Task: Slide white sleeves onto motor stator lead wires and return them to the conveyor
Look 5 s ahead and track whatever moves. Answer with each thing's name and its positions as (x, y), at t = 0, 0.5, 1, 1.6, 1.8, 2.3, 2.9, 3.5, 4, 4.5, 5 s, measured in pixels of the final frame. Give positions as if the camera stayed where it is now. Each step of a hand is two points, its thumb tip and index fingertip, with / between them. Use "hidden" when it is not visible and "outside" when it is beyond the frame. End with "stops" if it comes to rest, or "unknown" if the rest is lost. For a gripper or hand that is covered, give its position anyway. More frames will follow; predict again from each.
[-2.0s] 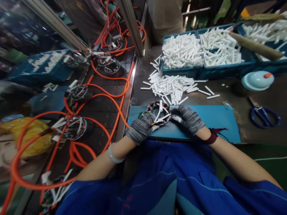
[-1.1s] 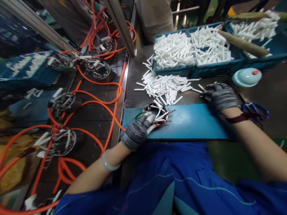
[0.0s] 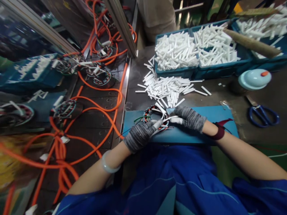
motor stator with orange cable: (156, 118) (156, 118) (156, 118) (156, 118) (155, 118) (158, 120) (157, 121) (151, 124) (88, 152) (85, 164) (82, 177)
motor stator with orange cable: (99, 77) (99, 77) (99, 77) (99, 77) (99, 77) (99, 77) (99, 77) (99, 77) (99, 77) (99, 77) (77, 103)
white sleeve: (170, 118) (174, 116) (174, 116) (173, 117) (173, 117) (174, 119) (173, 120) (166, 118) (100, 144) hidden hidden
white sleeve: (201, 93) (201, 93) (179, 127) (173, 130) (167, 129) (167, 134) (162, 135) (166, 130) hidden hidden hidden
left hand: (156, 129)/(161, 121) (157, 130)/(162, 122) (159, 132)/(160, 124) (159, 132)/(162, 124) (159, 132)/(162, 125) (161, 134)/(165, 127) (162, 133)/(163, 126) (158, 137)/(154, 127) (89, 143)/(75, 138) (101, 148)/(98, 133) (104, 108)/(99, 100)
right hand: (167, 119)/(168, 121) (195, 92)/(200, 92) (179, 127)/(176, 124) (171, 128)/(165, 124) (167, 131)/(163, 130) (172, 135)/(170, 131) (166, 132)/(167, 131) (181, 120)/(178, 123) (179, 124)/(176, 124) (181, 126)/(177, 125) (181, 127)/(178, 126)

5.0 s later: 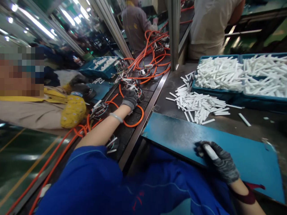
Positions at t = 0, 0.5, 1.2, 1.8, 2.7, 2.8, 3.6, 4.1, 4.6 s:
motor stator with orange cable: (135, 94) (152, 112) (181, 137) (178, 133) (183, 135) (184, 135) (181, 136) (182, 135) (185, 128)
white sleeve: (244, 119) (244, 119) (244, 119) (244, 119) (244, 119) (244, 119) (244, 119) (244, 119) (203, 138)
left hand: (138, 103)/(136, 96) (157, 112)/(154, 109) (163, 121)/(168, 118) (180, 131)/(180, 126) (176, 133)/(170, 133) (177, 134)/(169, 132) (192, 138)/(182, 132) (172, 143)/(178, 126) (169, 138)/(172, 131)
right hand: (204, 146)/(199, 144) (202, 145)/(198, 143) (179, 138)/(177, 131) (184, 134)/(181, 127) (179, 133)/(176, 129) (183, 135)/(180, 130) (190, 132)/(189, 128) (241, 120)/(251, 119) (204, 140)/(201, 135)

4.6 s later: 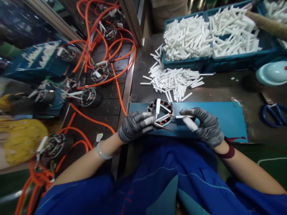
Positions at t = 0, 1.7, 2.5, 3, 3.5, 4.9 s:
motor stator with orange cable: (161, 114) (159, 114) (158, 116) (159, 114) (160, 114) (108, 126)
white sleeve: (183, 116) (178, 114) (176, 113) (177, 111) (178, 111) (113, 120)
handful of white sleeves: hidden hidden hidden (218, 85) (224, 92) (224, 92)
white sleeve: hidden hidden hidden hidden (199, 120) (114, 132)
left hand: (153, 126)/(154, 118) (158, 127)/(162, 117) (158, 127)/(162, 116) (162, 126)/(163, 115) (164, 126)/(167, 117) (118, 137)/(112, 128)

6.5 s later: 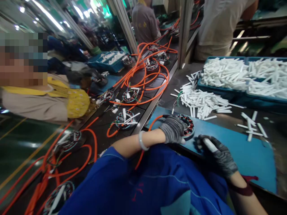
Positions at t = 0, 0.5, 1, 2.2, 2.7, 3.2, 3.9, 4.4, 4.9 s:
motor stator with orange cable: (184, 127) (184, 127) (183, 126) (188, 132) (188, 134) (179, 125) (184, 126) stops
left hand: (186, 140)/(186, 127) (148, 149)/(148, 147) (154, 91)/(148, 85) unknown
right hand: (203, 138)/(200, 136) (186, 139)/(184, 126) (193, 133)/(187, 123) (193, 133)/(192, 134) (205, 140)/(203, 136) (219, 126)/(221, 123) (206, 133)/(202, 128) (197, 129)/(196, 134) (204, 137)/(200, 131)

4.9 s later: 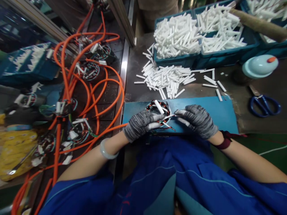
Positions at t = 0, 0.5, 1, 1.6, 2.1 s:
white sleeve: (176, 115) (182, 115) (169, 114) (176, 108) (175, 109)
white sleeve: hidden hidden hidden (205, 100) (179, 118)
left hand: (159, 124)/(164, 116) (159, 124)/(165, 116) (159, 122)/(164, 114) (164, 120)/(167, 111) (162, 120)/(164, 113)
right hand: (180, 118)/(175, 113) (182, 117)/(178, 113) (170, 107)/(175, 124) (205, 108)/(207, 100) (178, 120)/(174, 114)

